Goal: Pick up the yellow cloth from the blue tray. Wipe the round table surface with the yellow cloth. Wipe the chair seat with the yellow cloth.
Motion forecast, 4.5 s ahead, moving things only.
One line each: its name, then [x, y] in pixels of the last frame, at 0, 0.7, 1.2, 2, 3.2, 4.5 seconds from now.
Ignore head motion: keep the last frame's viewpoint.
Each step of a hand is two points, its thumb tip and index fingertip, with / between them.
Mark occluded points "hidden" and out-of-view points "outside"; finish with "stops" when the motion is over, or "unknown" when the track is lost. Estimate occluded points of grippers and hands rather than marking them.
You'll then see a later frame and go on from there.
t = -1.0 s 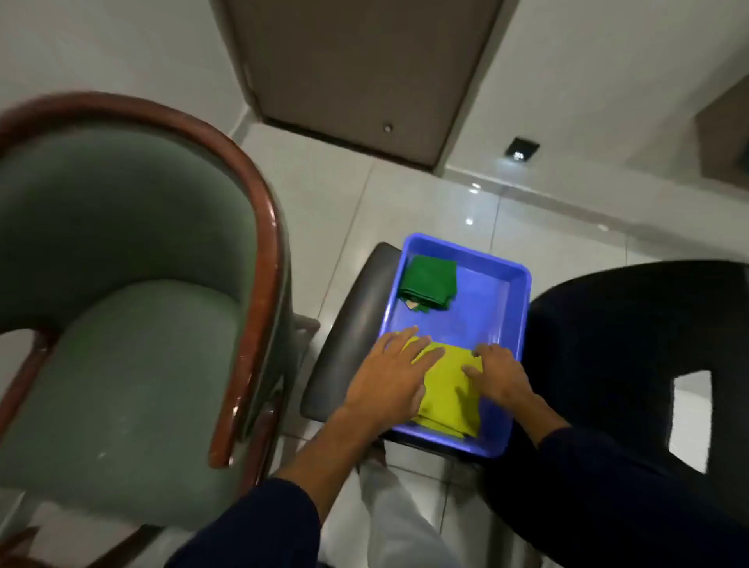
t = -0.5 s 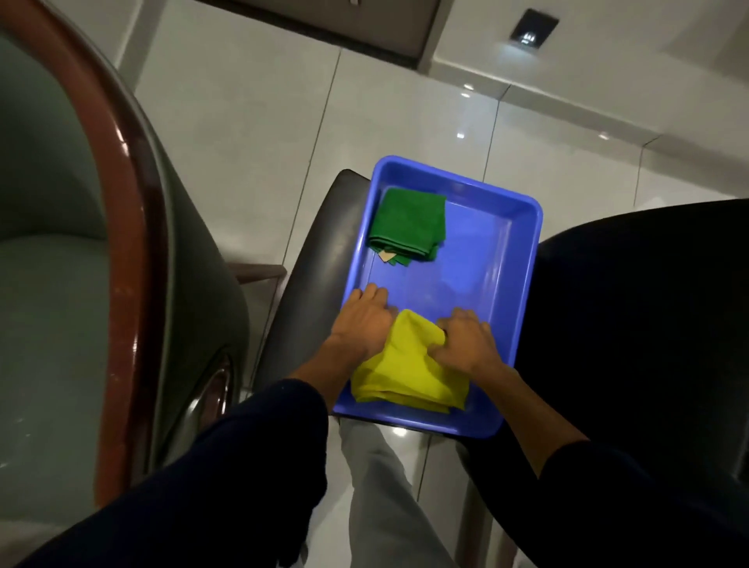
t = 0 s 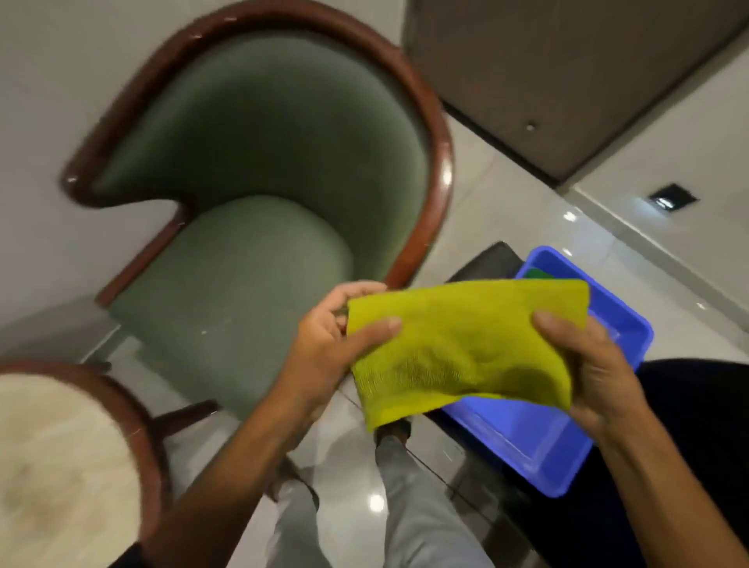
yellow cloth: [466, 345] [65, 510] [62, 446] [83, 485] [228, 265] [245, 345]
left hand: [399, 330]/[392, 295] [35, 507]/[6, 503] [14, 489]/outside [44, 491]/[28, 498] [116, 383]/[82, 365] [109, 381]/[87, 366]
right hand: [523, 325]/[511, 305] [108, 441]/[144, 411] [76, 434]/[96, 393] [121, 466]/[162, 445] [213, 264]/[245, 232] [255, 369]/[253, 341]

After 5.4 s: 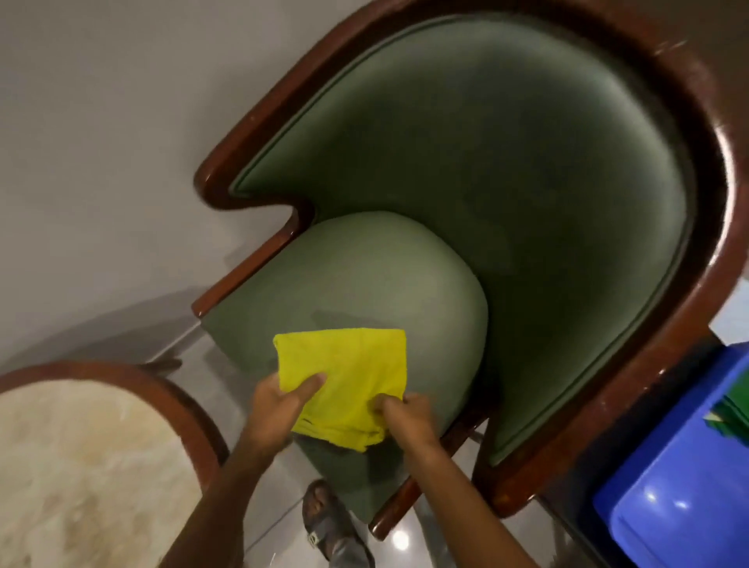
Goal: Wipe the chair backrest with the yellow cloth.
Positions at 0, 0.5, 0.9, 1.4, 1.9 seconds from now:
yellow cloth: [343, 384] outside [689, 171] [536, 27] [609, 97]
left hand: [320, 378]/[318, 371] [672, 153]/[667, 91] [469, 59]/outside [394, 66]/outside [395, 75]/outside
right hand: [377, 402]/[375, 407] outside [680, 156]/outside outside [570, 125]/[546, 71]

